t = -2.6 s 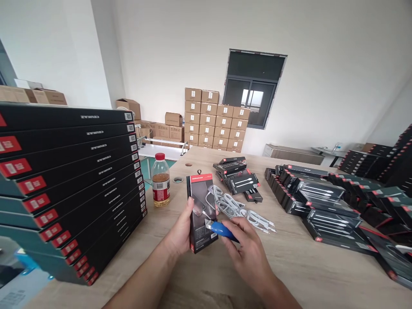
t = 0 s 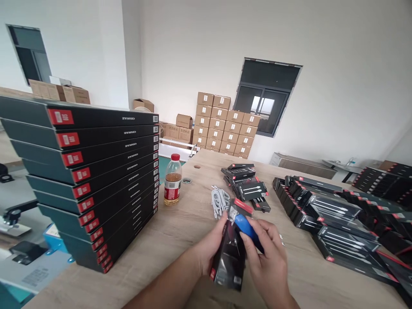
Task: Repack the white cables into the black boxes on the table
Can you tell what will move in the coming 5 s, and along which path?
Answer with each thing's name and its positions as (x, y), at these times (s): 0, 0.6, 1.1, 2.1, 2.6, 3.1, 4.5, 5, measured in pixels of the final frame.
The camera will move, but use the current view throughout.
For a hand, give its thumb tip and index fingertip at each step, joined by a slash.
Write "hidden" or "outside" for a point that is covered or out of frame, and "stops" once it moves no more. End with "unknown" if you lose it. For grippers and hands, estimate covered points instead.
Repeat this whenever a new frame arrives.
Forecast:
black cable box with red stripe: hidden (213, 210) (201, 205) (207, 209) (214, 198) (214, 201) (215, 210) (201, 200)
blue utility knife: (247, 229) (245, 231) (241, 280) (261, 278) (261, 278) (261, 278) (261, 278) (239, 272)
right hand: (246, 234)/(244, 220) (242, 234)/(239, 224) (230, 257)/(229, 250) (257, 227)/(254, 230) unknown

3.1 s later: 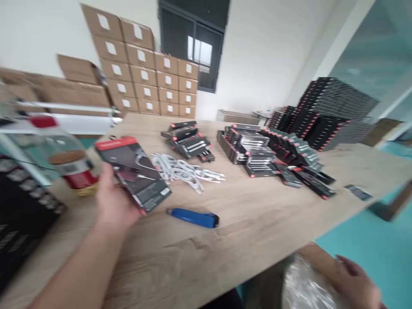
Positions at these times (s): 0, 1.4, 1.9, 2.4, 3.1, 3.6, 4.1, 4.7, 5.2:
black cable box with red stripe: (134, 174) (134, 185) (109, 181) (110, 172) (118, 180) (115, 181) (113, 186) (121, 182) (150, 195)
blue utility knife: (194, 218) (194, 218) (180, 226) (195, 198) (152, 216) (146, 216) (151, 212) (184, 202) (194, 169)
left hand: (98, 158)/(141, 157) (137, 173)/(140, 171) (109, 170)/(119, 165) (123, 178)/(126, 159) (141, 187)/(134, 169) (140, 189)/(131, 171) (141, 188)/(114, 157) (133, 189)/(127, 172) (143, 197)/(147, 181)
right hand: (333, 254)/(335, 258) (145, 200)/(146, 210) (191, 225)/(191, 215) (200, 207)/(199, 206) (149, 229)/(155, 229) (146, 230)/(154, 229) (149, 222)/(156, 226) (183, 211)/(188, 214) (194, 180)/(195, 183)

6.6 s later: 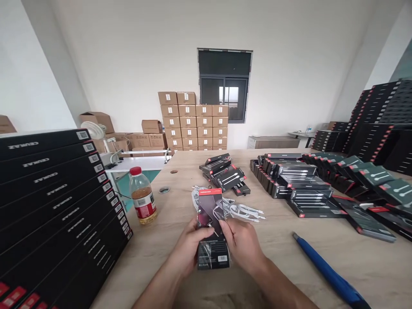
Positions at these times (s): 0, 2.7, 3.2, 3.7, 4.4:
black cable box with red stripe: (212, 228) (206, 232) (202, 232) (200, 226) (189, 234)
left hand: (216, 228)/(214, 217) (206, 212)/(205, 216) (201, 219)/(202, 213) (216, 233)/(210, 199) (204, 243)/(220, 212)
right hand: (223, 220)/(227, 236) outside (201, 233)/(199, 230) unknown

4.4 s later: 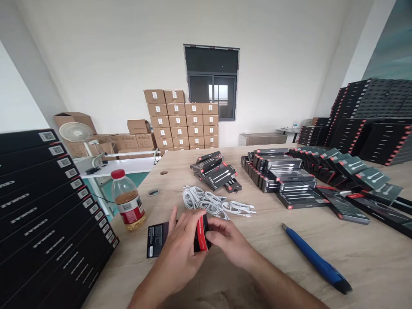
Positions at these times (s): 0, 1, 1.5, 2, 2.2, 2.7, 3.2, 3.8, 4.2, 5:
black cable box with red stripe: (178, 237) (184, 240) (172, 244) (176, 238) (173, 236) (165, 249) (164, 253) (175, 241) (187, 240) (194, 232)
coiled white cable: hidden hidden hidden hidden (210, 222) (207, 231) (231, 206) hidden hidden hidden
left hand: (195, 244)/(210, 211) (203, 251)/(220, 219) (194, 245)/(208, 217) (196, 239)/(208, 211) (191, 236)/(201, 209) (190, 246)/(202, 215) (189, 250)/(198, 218) (197, 241)/(203, 204) (205, 245)/(210, 212) (186, 221)/(181, 207)
right hand: (204, 235)/(196, 229) (217, 235)/(210, 233) (219, 237)/(204, 229) (205, 227)/(209, 228) (222, 207)/(228, 214) (219, 226)/(214, 227) (239, 198)/(239, 194) (205, 230)/(199, 217) (217, 229)/(212, 232) (212, 233)/(214, 207)

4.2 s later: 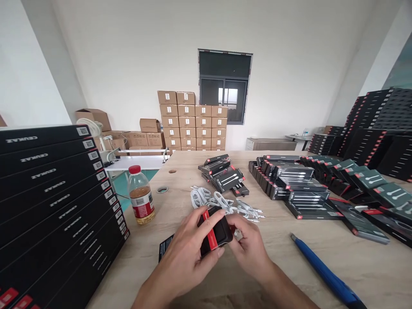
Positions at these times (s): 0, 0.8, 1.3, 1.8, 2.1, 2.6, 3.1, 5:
black cable box with red stripe: (198, 237) (207, 230) (212, 238) (213, 246) (212, 243) (212, 243) (217, 224) outside
left hand: (215, 244)/(222, 212) (199, 218)/(194, 205) (202, 224)/(195, 214) (200, 237)/(212, 227) (196, 230)/(207, 228) (195, 233)/(207, 229) (209, 231)/(200, 195) unknown
right hand: (228, 229)/(223, 232) (223, 233)/(226, 207) (230, 226)/(232, 221) (228, 227)/(223, 221) (227, 225)/(219, 224) (226, 226)/(218, 226) (238, 206)/(235, 199) unknown

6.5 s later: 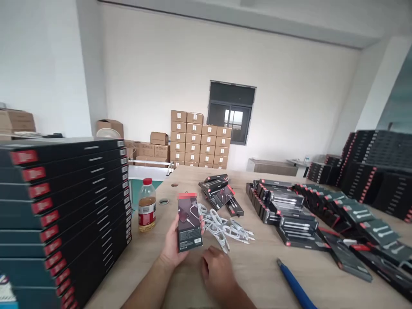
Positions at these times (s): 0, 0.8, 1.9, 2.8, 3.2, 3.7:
blue utility knife: (296, 286) (253, 217) (213, 248) (213, 249) (213, 249) (219, 242)
black cable box with red stripe: (189, 221) (201, 216) (195, 225) (195, 225) (196, 225) (201, 230)
left hand: (183, 213)/(197, 211) (184, 212)/(201, 213) (189, 214)/(200, 214) (188, 214)/(200, 215) (189, 215)/(200, 214) (194, 214)/(209, 222)
right hand: (206, 261)/(201, 264) (243, 229)/(244, 222) (213, 252)/(210, 244) (213, 252)/(210, 245) (214, 252)/(211, 245) (216, 245)/(214, 238)

